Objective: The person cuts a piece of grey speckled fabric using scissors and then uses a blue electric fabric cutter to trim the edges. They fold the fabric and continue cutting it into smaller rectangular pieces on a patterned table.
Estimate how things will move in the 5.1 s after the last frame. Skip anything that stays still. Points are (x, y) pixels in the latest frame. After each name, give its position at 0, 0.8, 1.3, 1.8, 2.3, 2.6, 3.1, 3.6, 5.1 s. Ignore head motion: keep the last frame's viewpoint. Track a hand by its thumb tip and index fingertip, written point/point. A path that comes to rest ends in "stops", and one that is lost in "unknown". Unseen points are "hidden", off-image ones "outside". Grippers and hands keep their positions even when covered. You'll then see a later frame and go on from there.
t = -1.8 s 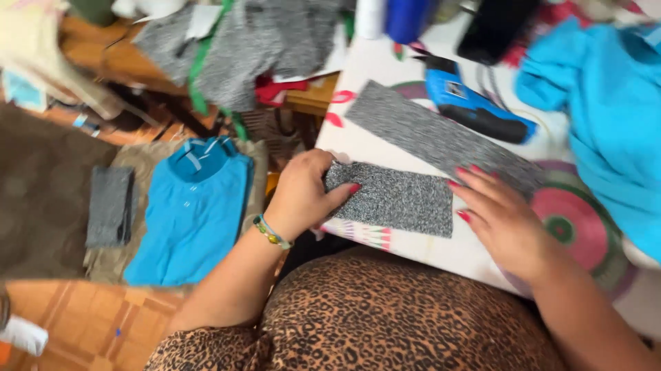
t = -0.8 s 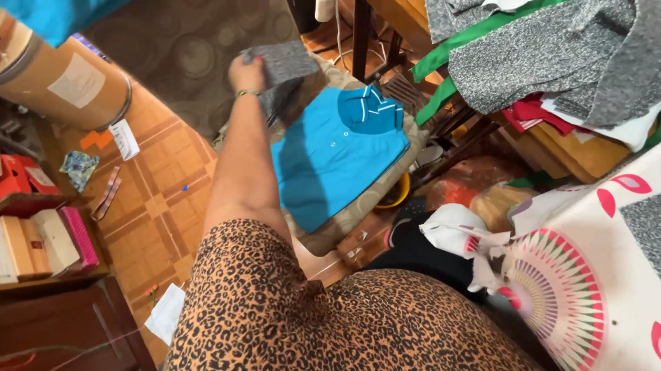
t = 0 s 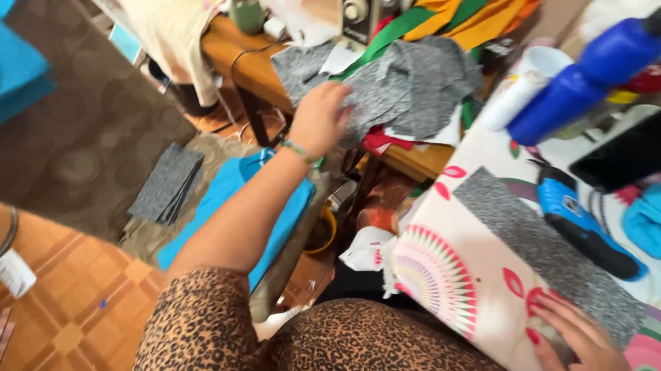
long rectangular grey speckled fabric strip: (545, 253) (545, 253) (545, 253) (545, 253) (545, 253) (555, 255) (550, 250) (574, 253) (452, 258)
long tapered grey speckled fabric scrap: (432, 85) (480, 63) (575, 308) outside (518, 302) (530, 306) (530, 306) (535, 308) outside
left hand: (348, 110)/(350, 92) outside outside (476, 335)/(489, 337) (459, 250)/(442, 209) (505, 184)/(478, 143) (493, 187)/(505, 158) (496, 299)/(511, 284) (400, 215)/(397, 169)
right hand: (537, 339)/(537, 306) (569, 336)/(565, 304) (558, 319)/(566, 280) outside outside outside/(653, 323) (620, 301)/(639, 277) outside/(571, 345) (533, 315)/(570, 312)

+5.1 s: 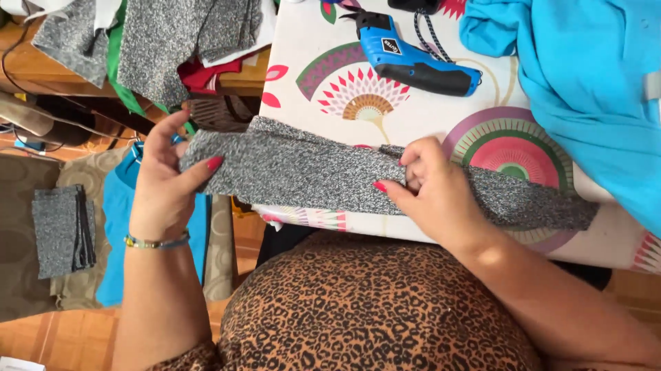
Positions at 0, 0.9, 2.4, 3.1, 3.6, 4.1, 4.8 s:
long rectangular grey speckled fabric strip: (297, 172) (320, 188) (343, 190) (332, 187) (323, 184) stops
long tapered grey speckled fabric scrap: (496, 196) (451, 193) (548, 207) stops
left hand: (214, 162)/(187, 117) (240, 170)/(244, 157) (275, 188)/(269, 161) (267, 187)/(256, 157) (252, 182)/(247, 156) (247, 183)/(241, 156) (245, 181)/(238, 154)
right hand: (382, 185)/(407, 166) (463, 221)/(441, 199) (454, 174)/(462, 169) (452, 174)/(454, 164) (430, 210)/(435, 164) (425, 219)/(435, 170) (424, 220)/(436, 172)

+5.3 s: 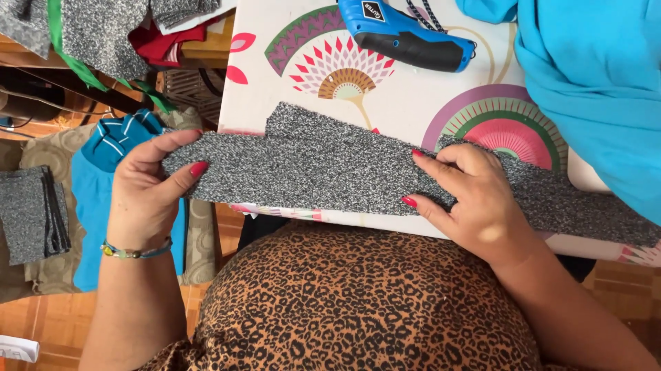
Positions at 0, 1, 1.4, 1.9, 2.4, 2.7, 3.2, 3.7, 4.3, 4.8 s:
long rectangular grey speckled fabric strip: (289, 173) (307, 173) (302, 181) (310, 177) (307, 172) (307, 172) (295, 146) (283, 167) (273, 171) (281, 166)
long tapered grey speckled fabric scrap: (532, 196) (532, 196) (532, 196) (532, 196) (532, 196) (532, 196) (426, 147) (388, 91) (389, 76) (396, 76)
blue and black electric fabric cutter: (398, 31) (398, 31) (398, 31) (398, 31) (398, 31) (391, 29) (483, 161) (449, 60) (459, 202) (436, 195)
left hand: (203, 167)/(192, 135) (202, 174)/(193, 142) (353, 233)/(359, 162) (346, 235)/(359, 164) (378, 240)/(411, 182) (353, 231)/(390, 178) (324, 215)/(344, 150) (353, 222)/(339, 146) (351, 238)/(339, 155) (358, 242)/(340, 155)
right hand: (411, 199)/(416, 156) (412, 192)/(414, 151) (405, 202)/(415, 164) (403, 206)/(414, 167) (436, 90)/(433, 42) (402, 63)/(414, 10) (484, 218)/(499, 184) (446, 115)/(470, 81) (474, 249)/(473, 194) (444, 238)/(454, 189)

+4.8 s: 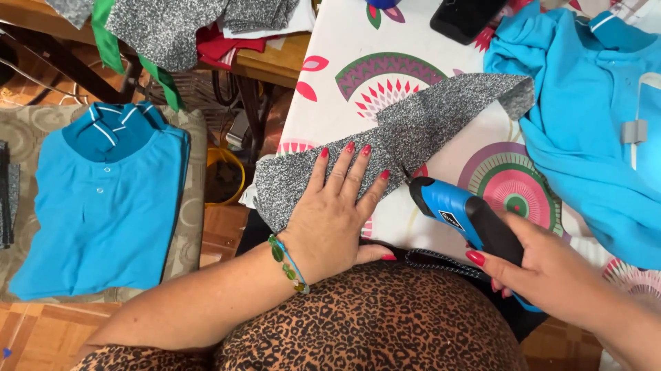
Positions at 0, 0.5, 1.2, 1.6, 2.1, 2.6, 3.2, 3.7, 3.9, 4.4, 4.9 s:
long rectangular grey speckled fabric strip: (325, 177) (326, 177) (328, 178) (327, 179) (330, 179) (330, 180) (324, 178) (347, 198) (349, 199) (362, 209) (456, 175)
long tapered grey speckled fabric scrap: (432, 116) (433, 117) (434, 113) (439, 109) (442, 105) (449, 98) (458, 115) stops
small tapered grey speckled fabric piece: hidden hidden hidden hidden hidden hidden (296, 150) (342, 159) (344, 150) (368, 166) (384, 153)
blue and black electric fabric cutter: (471, 221) (471, 219) (469, 201) (462, 190) (451, 174) (440, 153) (469, 103) (502, 111) stops
left hand: (396, 258)/(387, 175) (394, 256)/(387, 175) (392, 259)/(387, 177) (393, 258)/(389, 179) (392, 258)/(390, 178) (392, 258)/(391, 178) (360, 238)/(376, 191) (392, 240)/(412, 217) (412, 210)/(426, 199) (315, 201)/(302, 161) (564, 202)/(551, 179)
right hand: (475, 260)/(477, 219) (474, 260)/(477, 228) (471, 244)/(469, 215) (463, 231)/(470, 222) (450, 210)/(469, 208) (442, 190)/(455, 182) (459, 138)/(487, 91) (431, 168)/(429, 156) (423, 186)/(428, 170) (453, 204)/(449, 183) (467, 222)/(464, 187)

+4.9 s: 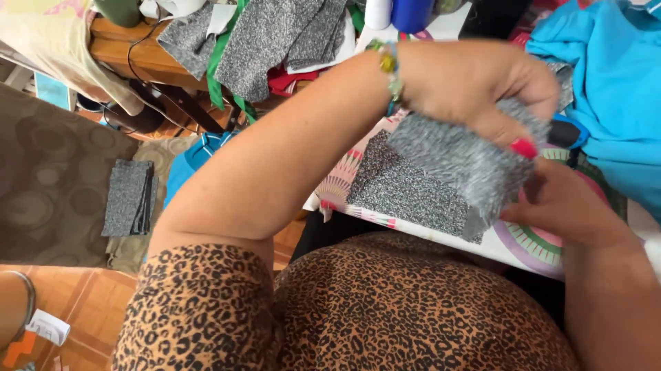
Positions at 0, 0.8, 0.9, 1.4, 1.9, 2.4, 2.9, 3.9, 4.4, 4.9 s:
long rectangular grey speckled fabric strip: (470, 160) (382, 180) (382, 181) (389, 188) (394, 191) (392, 190) (398, 184) (395, 158) (391, 161) (390, 161)
small tapered grey speckled fabric piece: (413, 191) (413, 191) (413, 191) (413, 191) (413, 191) (413, 191) (420, 142) (414, 117) (408, 122) (404, 122)
blue and black electric fabric cutter: (566, 132) (566, 132) (566, 132) (566, 132) (566, 132) (566, 132) (566, 132) (578, 214) (551, 204) (549, 207)
left hand: (534, 158)/(525, 141) (338, 157)/(352, 150) (341, 159)/(350, 156) (343, 166)/(350, 157) (345, 171)/(344, 154) (342, 176)/(345, 151) (415, 247)/(430, 189) (430, 253)/(455, 208) (417, 257)/(436, 211) (416, 259)/(435, 212)
right hand: (499, 213)/(496, 180) (482, 204)/(491, 178) (481, 204)/(492, 178) (481, 207)/(488, 176) (479, 208)/(486, 177) (475, 211)/(495, 177) (546, 162)/(541, 138) (638, 294)/(618, 250) (588, 278)/(586, 232) (597, 279)/(588, 233)

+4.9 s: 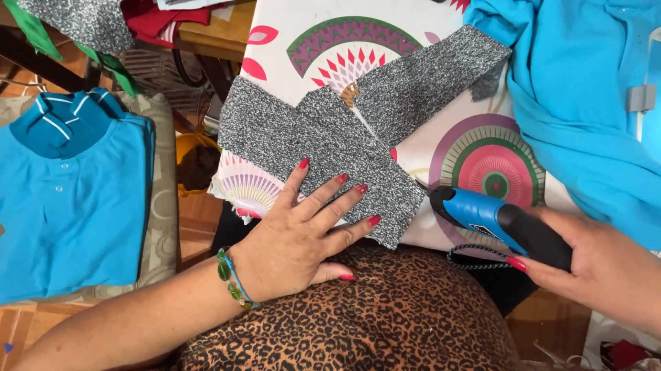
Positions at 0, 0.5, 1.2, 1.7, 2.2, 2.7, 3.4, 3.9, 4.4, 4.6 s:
blue and black electric fabric cutter: (501, 220) (494, 215) (504, 216) (503, 216) (496, 212) (490, 210) (475, 202) (453, 189) (441, 180) (435, 174)
left hand: (358, 279)/(376, 221) (358, 282)/(376, 222) (379, 289)/(402, 226) (380, 290)/(401, 226) (379, 292)/(403, 226) (364, 295)/(386, 207) (343, 275)/(348, 197) (340, 272)/(344, 200) (346, 272)/(351, 199) (346, 272)/(351, 199)
right hand: (521, 265)/(513, 217) (515, 259)/(507, 213) (527, 261)/(518, 213) (526, 260)/(516, 212) (524, 257)/(511, 209) (511, 254)/(507, 218) (495, 248)/(491, 209) (474, 233)/(469, 202) (460, 225)/(458, 198) (455, 220)/(466, 200)

